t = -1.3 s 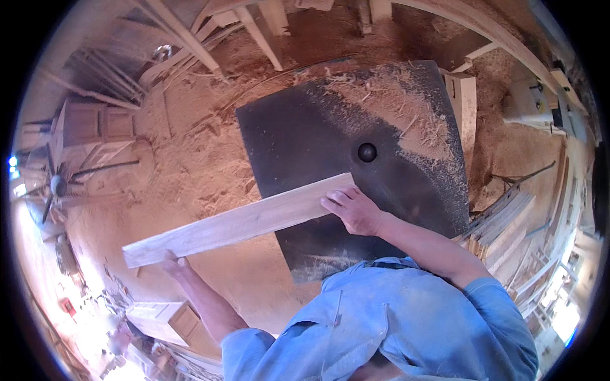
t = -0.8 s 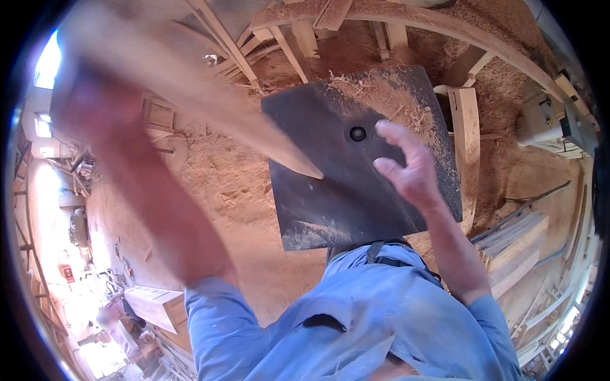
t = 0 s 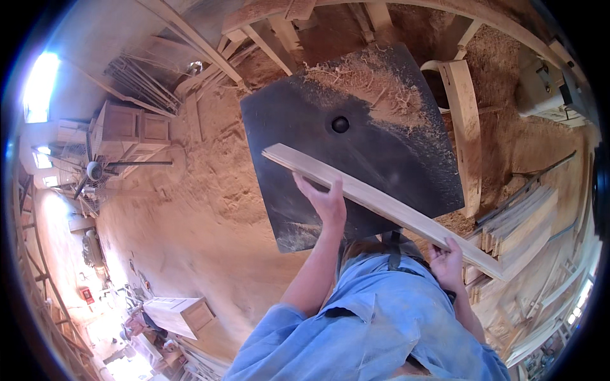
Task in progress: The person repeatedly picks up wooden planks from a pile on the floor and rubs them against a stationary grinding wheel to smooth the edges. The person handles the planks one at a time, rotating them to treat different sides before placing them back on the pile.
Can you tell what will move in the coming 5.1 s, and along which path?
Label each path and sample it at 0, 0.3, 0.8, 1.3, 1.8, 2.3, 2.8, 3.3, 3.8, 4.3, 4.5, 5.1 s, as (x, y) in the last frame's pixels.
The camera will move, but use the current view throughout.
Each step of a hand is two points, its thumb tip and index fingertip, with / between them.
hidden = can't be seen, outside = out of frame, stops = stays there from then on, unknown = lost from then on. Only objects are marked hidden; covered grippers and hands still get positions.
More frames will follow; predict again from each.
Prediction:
long pale wooden plank: (383, 205) (348, 167) (386, 177) (410, 228) (406, 209) (377, 154) (321, 106) (256, 139) (233, 183) (315, 217) (393, 271) (504, 337)
left hand: (333, 181)/(296, 173) (294, 125)/(266, 118) (329, 121)/(306, 107) (383, 189)/(353, 171) (367, 164)/(336, 147) (314, 111)/(286, 100) (239, 90)/(227, 88) (182, 192)/(177, 191) (201, 218)/(202, 214) (250, 166)/(261, 155) (352, 210)/(363, 201) (464, 338)/(468, 330)
right hand: (449, 236)/(443, 233) (425, 241)/(431, 217) (443, 299)/(443, 285) (462, 327)/(463, 315) (464, 313)/(466, 301) (454, 265)/(458, 259) (428, 190)/(425, 177) (336, 142)/(334, 136) (333, 168)/(315, 151) (405, 274)/(417, 251) (396, 322)/(419, 308) (419, 350)/(431, 352)

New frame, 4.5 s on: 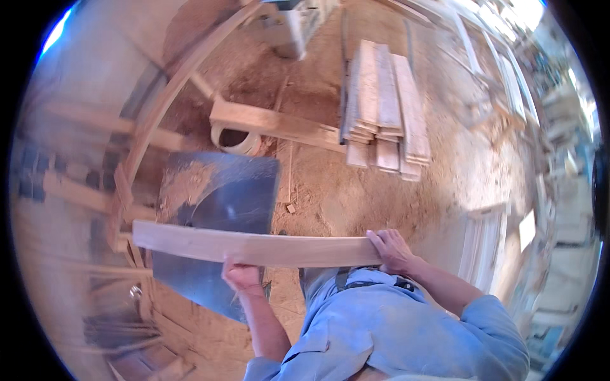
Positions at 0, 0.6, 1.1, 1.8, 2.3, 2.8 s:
long pale wooden plank: (267, 250) (465, 124) (521, 122) (517, 87) (505, 82) (505, 82)
left hand: (225, 255)/(230, 243) (443, 181)/(440, 175) (390, 158)/(383, 154) (434, 192)/(423, 186) (389, 136)/(372, 127) (405, 137)/(387, 124)
right hand: (380, 262)/(370, 233) (444, 240)/(460, 223) (497, 187)/(509, 186) (511, 119)/(518, 119) (501, 219)/(499, 216) (463, 161)/(461, 161)

